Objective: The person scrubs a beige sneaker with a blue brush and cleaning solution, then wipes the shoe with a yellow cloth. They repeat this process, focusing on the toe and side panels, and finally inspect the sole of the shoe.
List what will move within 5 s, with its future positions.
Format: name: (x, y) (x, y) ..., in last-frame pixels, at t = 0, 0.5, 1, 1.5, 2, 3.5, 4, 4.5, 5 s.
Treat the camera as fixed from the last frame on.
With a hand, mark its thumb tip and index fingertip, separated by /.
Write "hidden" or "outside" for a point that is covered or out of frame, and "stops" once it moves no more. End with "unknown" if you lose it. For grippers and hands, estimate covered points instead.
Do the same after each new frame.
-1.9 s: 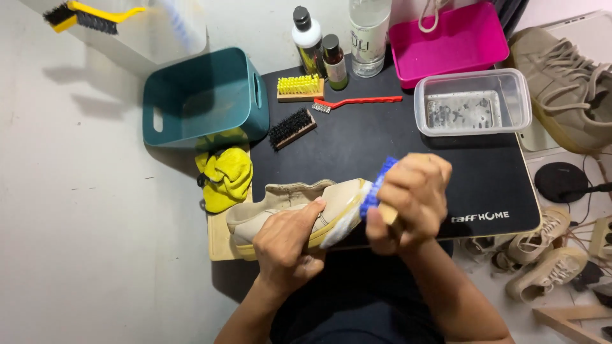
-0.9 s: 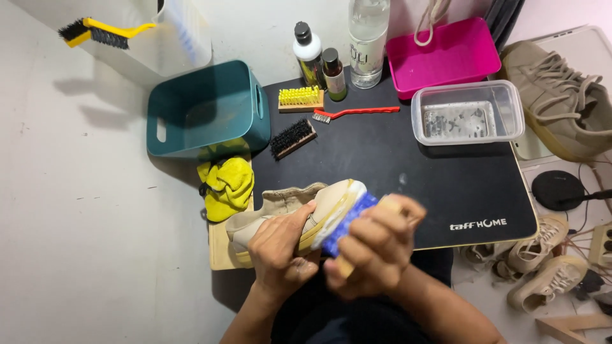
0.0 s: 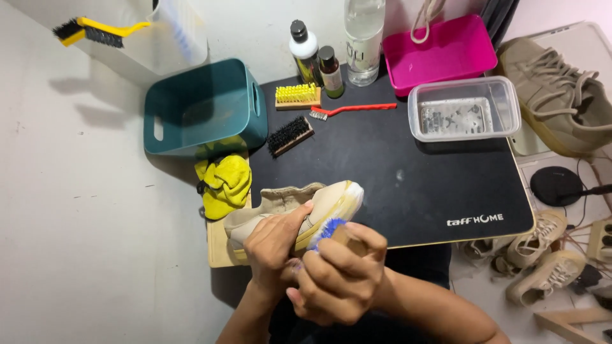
blue-bristled wooden brush: (333, 246) (334, 240) (344, 242) (357, 234) (389, 204) (365, 231) (365, 234) (347, 242) (332, 248)
left hand: (299, 263)/(309, 206) (299, 218)/(312, 202) (309, 228)/(321, 210) (325, 274)/(325, 210) (317, 242)/(326, 209) (327, 246)/(330, 209) (330, 258)/(327, 215) (317, 256)/(314, 208) (296, 259)/(305, 207)
right hand: (295, 291)/(302, 273) (285, 278)/(301, 265) (301, 280)/(316, 270) (325, 267)/(337, 252) (375, 210)/(379, 206) (328, 247)/(339, 238) (327, 252)/(339, 245) (319, 278)/(325, 270) (302, 292)/(305, 279)

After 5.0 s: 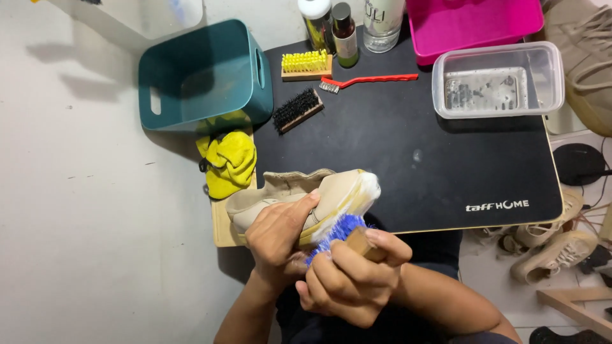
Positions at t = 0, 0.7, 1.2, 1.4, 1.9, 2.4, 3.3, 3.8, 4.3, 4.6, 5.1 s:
beige sneaker without laces: (297, 206) (298, 210) (302, 211) (303, 205) (309, 211) (311, 210) (310, 215) (310, 215) (311, 216) (308, 218) (296, 218)
blue-bristled wooden brush: (345, 245) (384, 188) (398, 179) (358, 234) (346, 243) (349, 241) (404, 211) (407, 184) (371, 249) (407, 187) (389, 197)
left hand: (306, 259)/(315, 197) (311, 232)/(320, 200) (315, 237)/(323, 205) (318, 261)/(324, 197) (322, 218)/(334, 201) (326, 216)/(336, 197) (327, 238)/(339, 207) (323, 239)/(335, 208) (337, 263)/(336, 210) (324, 244)/(332, 213) (306, 240)/(312, 213)
right hand: (313, 294)/(315, 278) (366, 185)/(373, 187) (385, 168)/(387, 178) (318, 273)/(330, 261) (302, 282)/(318, 276) (308, 276)/(321, 269) (369, 226)/(379, 219) (386, 174)/(391, 186) (329, 281)/(344, 272) (389, 177)/(395, 186) (385, 209)/(382, 202)

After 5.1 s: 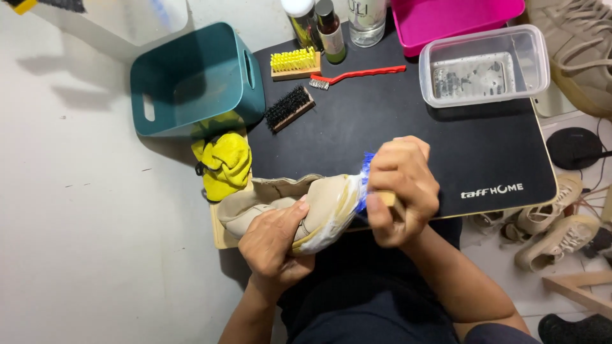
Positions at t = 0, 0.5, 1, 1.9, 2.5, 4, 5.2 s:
beige sneaker without laces: (290, 212) (290, 215) (294, 214) (301, 220) (298, 204) (298, 204) (309, 189)
blue-bristled wooden brush: (378, 184) (381, 173) (381, 196) (414, 160) (490, 168) stops
yellow cloth with gray backing: (223, 165) (223, 165) (223, 165) (223, 165) (223, 165) (290, 253) (380, 181)
left hand: (300, 234)/(305, 206) (303, 237)/(309, 211) (313, 234)/(320, 205) (310, 241)/(314, 211) (338, 217)/(321, 184) (234, 281)/(242, 242) (273, 201)/(268, 174)
right hand: (373, 196)/(372, 191) (361, 162)/(370, 171) (346, 206)/(357, 200) (443, 147)/(415, 145) (465, 175)/(514, 162) (260, 278)/(255, 268) (393, 152)/(388, 161)

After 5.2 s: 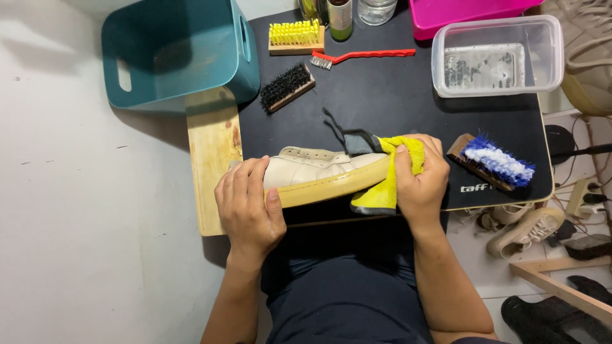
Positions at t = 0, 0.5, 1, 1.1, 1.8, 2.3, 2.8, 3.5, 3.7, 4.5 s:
beige sneaker without laces: (314, 179) (317, 182) (318, 187) (315, 188) (309, 221) (308, 211) (316, 196) (322, 178) (322, 178) (316, 178)
blue-bristled wooden brush: (491, 161) (491, 161) (491, 161) (491, 161) (491, 161) (491, 161) (491, 161) (491, 161) (491, 161) (493, 178)
yellow cloth with gray backing: (382, 172) (386, 172) (386, 176) (386, 178) (416, 201) (375, 215) (369, 235) (250, 243) (172, 162) (215, 167)
left hand: (274, 191)/(268, 160) (279, 197)/(271, 165) (352, 212)/(340, 160) (333, 205)/(336, 174) (311, 240)/(320, 221) (307, 223)/(327, 205) (330, 229)/(330, 189) (239, 252)/(209, 234) (173, 172)/(144, 153) (380, 213)/(358, 141)
right hand: (404, 144)/(397, 153) (399, 147)/(401, 151) (401, 151)/(405, 149) (401, 151)/(404, 152) (443, 178)/(414, 177) (399, 235)/(380, 221) (392, 264)/(366, 245) (515, 214)/(557, 193) (484, 191)/(567, 165) (522, 193)/(517, 165)

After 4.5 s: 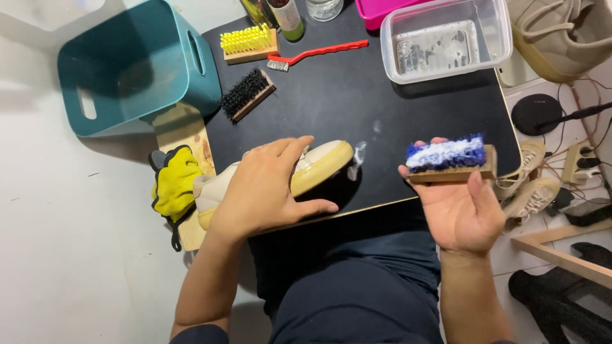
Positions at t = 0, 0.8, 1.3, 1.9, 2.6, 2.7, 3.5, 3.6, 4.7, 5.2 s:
beige sneaker without laces: (273, 182) (283, 211) (281, 209) (282, 210) (283, 210) (282, 210) (283, 214) stops
blue-bristled wooden brush: (449, 160) (372, 169) (366, 228) (373, 216) (366, 232) (372, 218) (383, 197) (373, 219) (393, 210) (374, 266)
left hand: (337, 208)/(311, 139) (305, 234)/(325, 195) (306, 235)/(325, 193) (309, 225)/(327, 195) (312, 222)/(329, 195) (308, 221)/(327, 195) (311, 228)/(328, 195) (312, 228)/(329, 196) (305, 244)/(324, 218) (318, 238)/(330, 220)
right hand: (473, 172)/(466, 144) (360, 180)/(368, 166) (352, 256)/(359, 233) (351, 235)/(363, 217) (341, 256)/(351, 243) (353, 241)/(359, 229) (355, 198)/(366, 199) (343, 231)/(353, 222) (410, 226)/(385, 206) (360, 314)/(365, 280)

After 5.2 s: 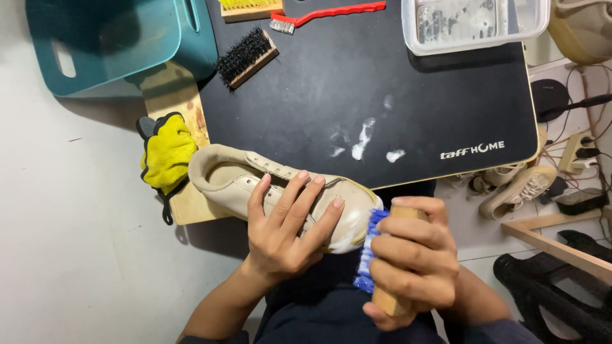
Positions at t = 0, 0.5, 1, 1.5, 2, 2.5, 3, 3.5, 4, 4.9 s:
beige sneaker without laces: (285, 197) (281, 191) (281, 186) (278, 183) (281, 180) (278, 181) (272, 182) (273, 185) (266, 187) (264, 189)
blue-bristled wooden brush: (385, 256) (392, 197) (351, 242) (387, 184) (352, 228) (384, 186) (387, 178) (358, 252) (374, 204) (373, 165)
left hand: (326, 223)/(339, 205) (325, 215)/(338, 198) (326, 203)/(337, 188) (325, 205)/(339, 182) (324, 193)/(341, 180) (323, 202)/(338, 184) (313, 206)/(328, 186) (312, 215)/(324, 192) (303, 210)/(320, 191) (298, 214)/(319, 194)
right hand: (369, 308)/(374, 270) (370, 209)/(377, 194) (311, 276)/(324, 258) (360, 187)/(376, 179) (308, 252)/(322, 242) (353, 202)/(369, 187) (366, 181)/(371, 175) (337, 300)/(341, 271) (353, 232)/(354, 207) (352, 166)/(364, 162)

